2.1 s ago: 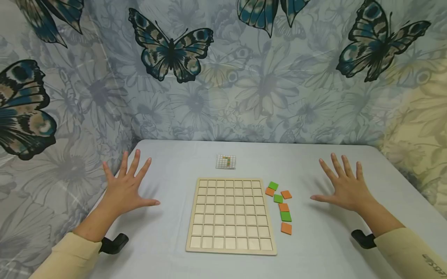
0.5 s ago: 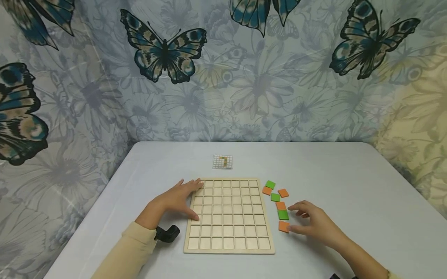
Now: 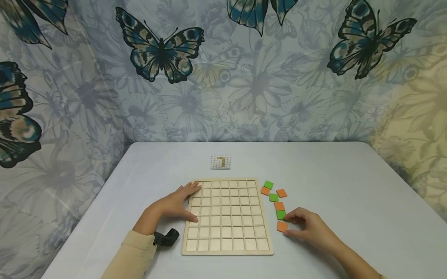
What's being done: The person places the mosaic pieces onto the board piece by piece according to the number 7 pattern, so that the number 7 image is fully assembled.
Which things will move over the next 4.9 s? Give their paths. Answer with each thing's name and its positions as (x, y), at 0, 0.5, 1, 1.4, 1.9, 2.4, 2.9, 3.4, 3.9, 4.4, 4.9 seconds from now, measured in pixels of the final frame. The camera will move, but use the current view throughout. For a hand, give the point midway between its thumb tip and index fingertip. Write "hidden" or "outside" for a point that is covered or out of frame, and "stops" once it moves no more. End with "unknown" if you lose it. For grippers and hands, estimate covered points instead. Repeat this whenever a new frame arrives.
orange square tile: (282, 226) (282, 226) (283, 227) (276, 214) (254, 199) (234, 190) (218, 188) (213, 188) stops
right hand: (290, 227) (291, 229) (292, 229) (284, 217) (261, 201) (241, 192) (225, 189) (219, 189) stops

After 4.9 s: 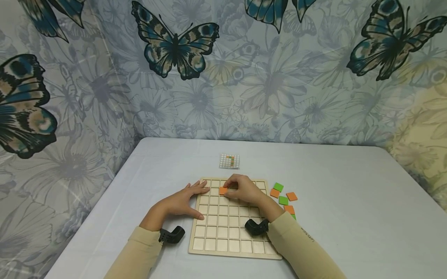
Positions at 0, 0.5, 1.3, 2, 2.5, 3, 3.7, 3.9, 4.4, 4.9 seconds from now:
right hand: (229, 192) (229, 192) (234, 190) (260, 196) (278, 206) (292, 214) (298, 220) stops

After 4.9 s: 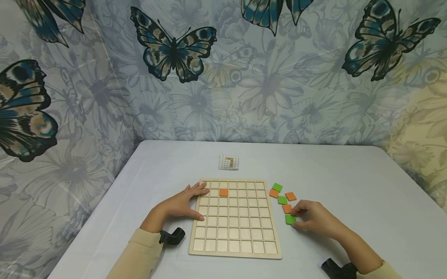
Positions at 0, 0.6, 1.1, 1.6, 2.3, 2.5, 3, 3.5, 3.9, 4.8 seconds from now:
green square tile: (291, 219) (287, 213) (278, 205) (265, 199) (246, 191) (242, 190) (235, 187) (232, 188) (233, 191) (233, 192)
right hand: (298, 223) (295, 216) (286, 208) (273, 201) (253, 193) (249, 192) (242, 189) stops

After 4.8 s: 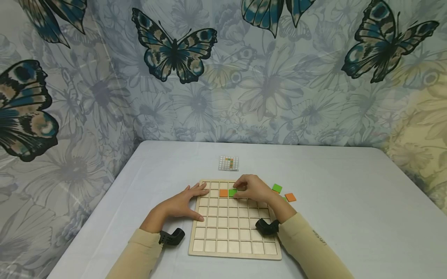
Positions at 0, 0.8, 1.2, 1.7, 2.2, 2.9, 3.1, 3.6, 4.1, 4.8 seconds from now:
orange square tile: (287, 210) (287, 210) (287, 210) (287, 210) (287, 210) (287, 210) (287, 211) (285, 209) (274, 203) (258, 198)
right hand: (240, 193) (262, 192) (272, 197) (283, 204) (291, 211) (294, 213) (294, 213) (292, 212) (281, 205) (265, 199)

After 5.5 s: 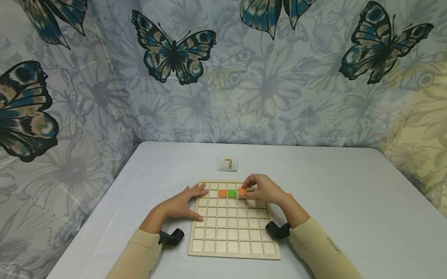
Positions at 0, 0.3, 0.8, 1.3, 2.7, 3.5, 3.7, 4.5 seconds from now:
right hand: (249, 193) (245, 192) (243, 193) (246, 194) (247, 194) (249, 193) (254, 193) (278, 198)

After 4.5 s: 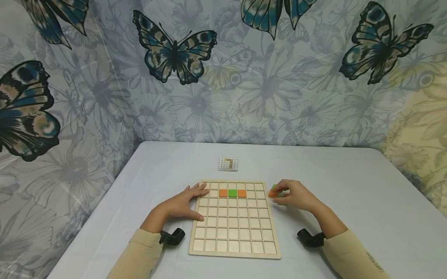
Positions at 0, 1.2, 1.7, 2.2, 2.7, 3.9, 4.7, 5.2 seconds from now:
green square tile: hidden (281, 201) (281, 201) (281, 201) (280, 198) (263, 196) (250, 197) (243, 198)
right hand: (279, 198) (288, 203) (288, 203) (288, 203) (287, 200) (268, 198) (255, 199) (248, 200)

